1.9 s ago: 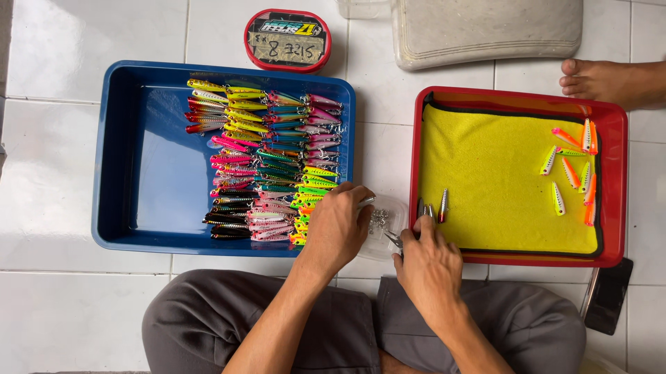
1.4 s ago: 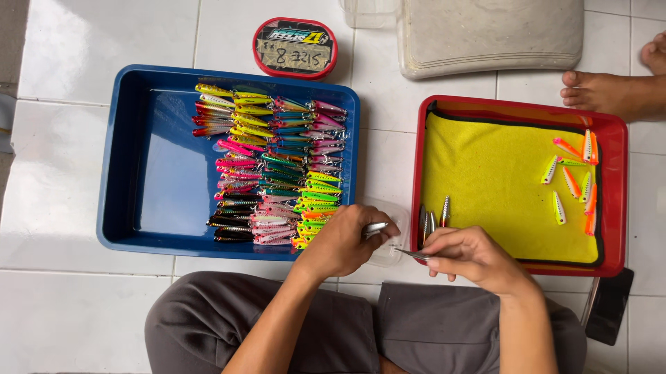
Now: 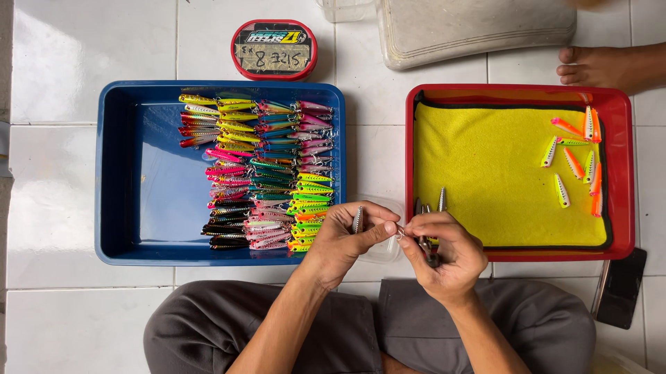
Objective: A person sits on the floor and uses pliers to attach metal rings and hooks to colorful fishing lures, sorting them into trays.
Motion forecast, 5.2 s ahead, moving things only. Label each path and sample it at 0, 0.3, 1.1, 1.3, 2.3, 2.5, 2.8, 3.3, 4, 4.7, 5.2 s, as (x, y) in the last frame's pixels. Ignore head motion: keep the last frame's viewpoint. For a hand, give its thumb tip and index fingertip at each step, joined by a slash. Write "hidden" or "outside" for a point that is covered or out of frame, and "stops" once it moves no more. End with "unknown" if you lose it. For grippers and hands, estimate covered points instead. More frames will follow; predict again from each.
black-handled metal pliers: (428, 245) (431, 253) (438, 230) (443, 231) (442, 227) (401, 246) (392, 246) (394, 245) (401, 232) (392, 235) (388, 235)
silver lure with red head: (358, 221) (362, 222) (371, 224) (375, 225) (371, 226) (358, 213) (357, 215) (358, 215) (364, 202) (371, 209) (375, 208)
small metal hook with ring: (401, 230) (404, 230) (404, 233) (407, 234) (404, 229) (389, 215) (388, 215) (386, 214) (398, 196) (385, 205) (381, 205)
left hand: (403, 231)/(399, 223) (401, 229)/(402, 223) (402, 233)/(401, 240) (406, 235)/(404, 242) (406, 235)/(404, 238) (388, 218)/(388, 223) (387, 221)/(392, 230) (388, 221)/(390, 234) (367, 209)/(379, 202) (374, 214)/(377, 209) (377, 215)/(375, 223)
right hand: (401, 242)/(416, 234) (408, 239)/(421, 237) (408, 249)/(418, 237) (411, 246)/(424, 237) (423, 245)/(420, 237) (409, 263)/(390, 262) (401, 257)/(382, 264) (401, 255)/(383, 266) (405, 227)/(390, 248) (396, 232)/(382, 252) (392, 234)/(378, 253)

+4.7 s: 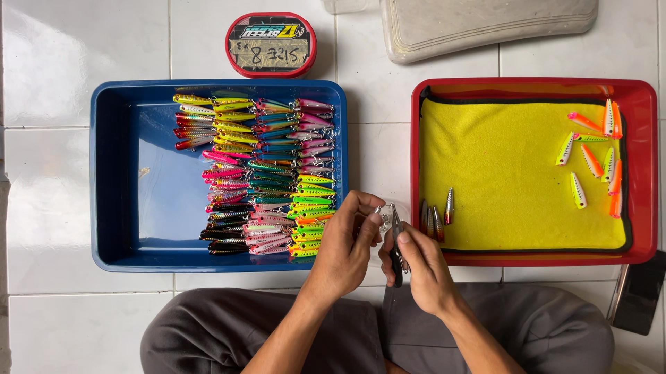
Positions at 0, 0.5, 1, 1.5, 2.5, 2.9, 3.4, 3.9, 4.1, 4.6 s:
black-handled metal pliers: (398, 241) (393, 241) (390, 243) (395, 242) (395, 225) (404, 250) (393, 246) (392, 221) (410, 249) (397, 248)
left hand: (377, 220)/(381, 214) (381, 221)/(379, 230) (378, 221)/(377, 231) (382, 220)/(385, 226) (382, 222)/(389, 216) (379, 220)/(385, 218) (380, 219)/(382, 221) (379, 220)/(381, 219) (379, 220)/(383, 222) (378, 222)/(381, 226)
right hand: (401, 238)/(387, 259) (397, 240)/(382, 259) (396, 241)/(382, 262) (400, 241)/(388, 263) (400, 237)/(393, 258) (408, 235)/(394, 259) (399, 237)/(390, 260) (399, 240)/(398, 256) (410, 235)/(401, 265) (404, 238)/(395, 267)

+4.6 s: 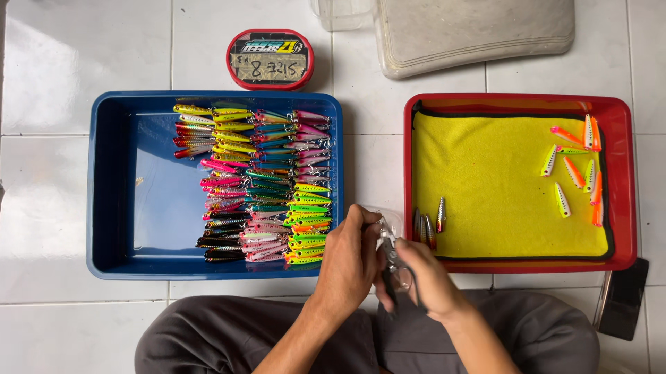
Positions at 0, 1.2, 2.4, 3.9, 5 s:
black-handled metal pliers: (391, 256) (380, 243) (401, 248) (423, 243) (432, 235)
silver lure with red head: hidden (336, 212) (340, 222) (359, 235) (362, 234)
small metal hook with ring: hidden hidden (352, 201) (373, 217) (379, 219)
small metal hook with ring: hidden hidden (375, 231) (393, 251) (395, 238)
left hand: (373, 230)/(376, 234) (344, 215)/(342, 190) (368, 242)/(357, 194) (393, 256)/(386, 208) (395, 245)/(371, 202)
right hand: (398, 246)/(389, 274) (378, 257)/(389, 246) (401, 264)/(396, 253) (393, 261)/(411, 255) (400, 255)/(419, 246)

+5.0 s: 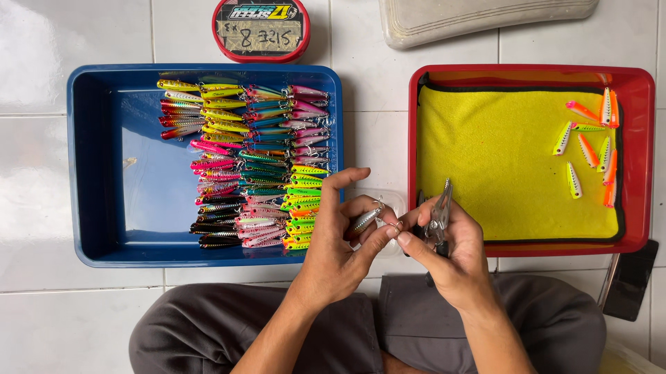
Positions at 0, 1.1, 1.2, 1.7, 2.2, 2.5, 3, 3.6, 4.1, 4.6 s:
black-handled metal pliers: (438, 221) (377, 240) (377, 241) (392, 253) (379, 240) (378, 241) (379, 240) (386, 224) (382, 233) (377, 235)
silver lure with red head: (363, 222) (344, 211) (344, 212) (349, 212) (345, 212) (344, 213) (345, 211) (340, 190) (359, 197) (360, 202)
small metal hook with ring: (381, 206) (354, 191) (354, 192) (357, 193) (352, 192) (351, 193) (350, 192) (357, 183) (361, 176) (357, 182)
small metal hook with ring: (399, 225) (370, 206) (370, 207) (376, 209) (375, 206) (375, 206) (375, 205) (384, 183) (376, 206) (373, 206)
left hand: (398, 234)/(372, 187) (369, 212)/(339, 188) (370, 213)/(339, 189) (374, 217)/(343, 191) (370, 212)/(341, 196) (369, 212)/(341, 197) (370, 212)/(344, 198) (340, 198)/(344, 195) (360, 214)/(368, 195) (370, 220)/(364, 222)
right hand: (404, 242)/(424, 233) (381, 251)/(369, 263) (381, 248)/(368, 263) (398, 245)/(386, 276) (386, 247)/(371, 258) (385, 249)/(366, 257) (385, 248)/(364, 259) (393, 221)/(373, 243) (389, 229)/(369, 253) (378, 234)/(370, 260)

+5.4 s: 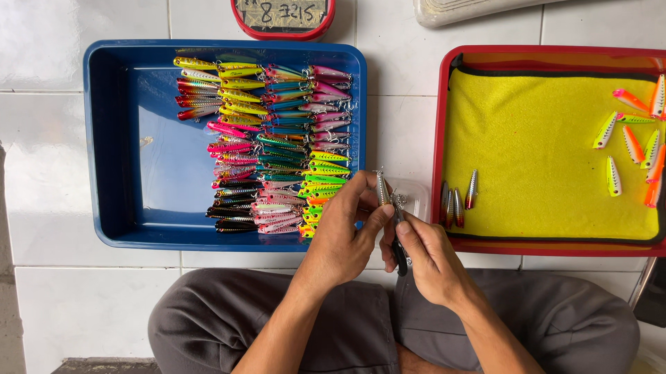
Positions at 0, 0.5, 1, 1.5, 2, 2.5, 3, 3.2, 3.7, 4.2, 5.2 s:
black-handled metal pliers: (399, 229) (402, 215) (405, 213) (406, 235) (418, 239) (420, 238) (406, 232) (402, 208) (404, 195) stops
silver lure with red head: (382, 192) (383, 191) (386, 192) (386, 189) (387, 187) (387, 186) (385, 185) (385, 186) (253, 138) (190, 119) (196, 113)
left hand: (394, 209)/(391, 212) (391, 212)/(395, 199) (392, 211)/(397, 198) (393, 209)/(398, 197) (394, 206)/(400, 193) (393, 207)/(401, 191) (390, 207)/(398, 190) (388, 207)/(397, 190) (238, 170)/(247, 154) (190, 134)/(194, 124) (194, 123)/(179, 111)
right hand: (399, 227)/(391, 253) (405, 225)/(401, 256) (406, 225)/(401, 247) (416, 225)/(393, 258) (421, 219)/(400, 257) (418, 219)/(395, 259) (408, 218)/(390, 255) (409, 218)/(400, 248) (411, 212)/(400, 225) stops

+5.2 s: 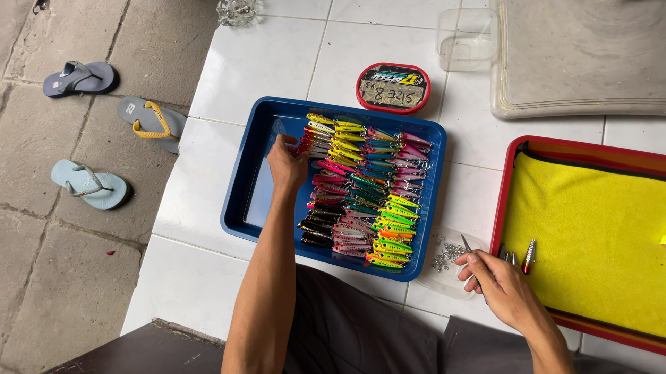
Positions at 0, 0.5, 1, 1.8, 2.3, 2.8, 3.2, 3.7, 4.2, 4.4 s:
black-handled metal pliers: (468, 249) (563, 249) (544, 244) (455, 257) (485, 263) (498, 279) (507, 254) (514, 254) (524, 265) (520, 270)
silver lure with red head: (529, 256) (529, 256) (515, 242) (462, 228) (423, 218) (439, 233) (431, 223) (445, 232) stops
small metal hook with ring: hidden hidden hidden hidden (456, 246) (470, 259) (468, 241) (480, 239) (487, 248) (489, 248)
left hand: (306, 159)/(299, 149) (307, 149)/(294, 142) (322, 141)/(313, 135) (428, 204)/(444, 196) (445, 227)/(448, 218) (475, 256)/(483, 248) (467, 236)/(469, 217) (471, 246)/(478, 226) (482, 249)/(481, 229) (486, 256)/(481, 229)
right hand: (472, 263)/(457, 273) (537, 259)/(545, 263) (517, 256)/(526, 254) (453, 272)/(467, 262) (467, 274)/(477, 263) (488, 295)/(488, 280) (473, 260)/(488, 251) (486, 248)/(504, 253) (488, 248)/(508, 255) (493, 245)/(505, 255)

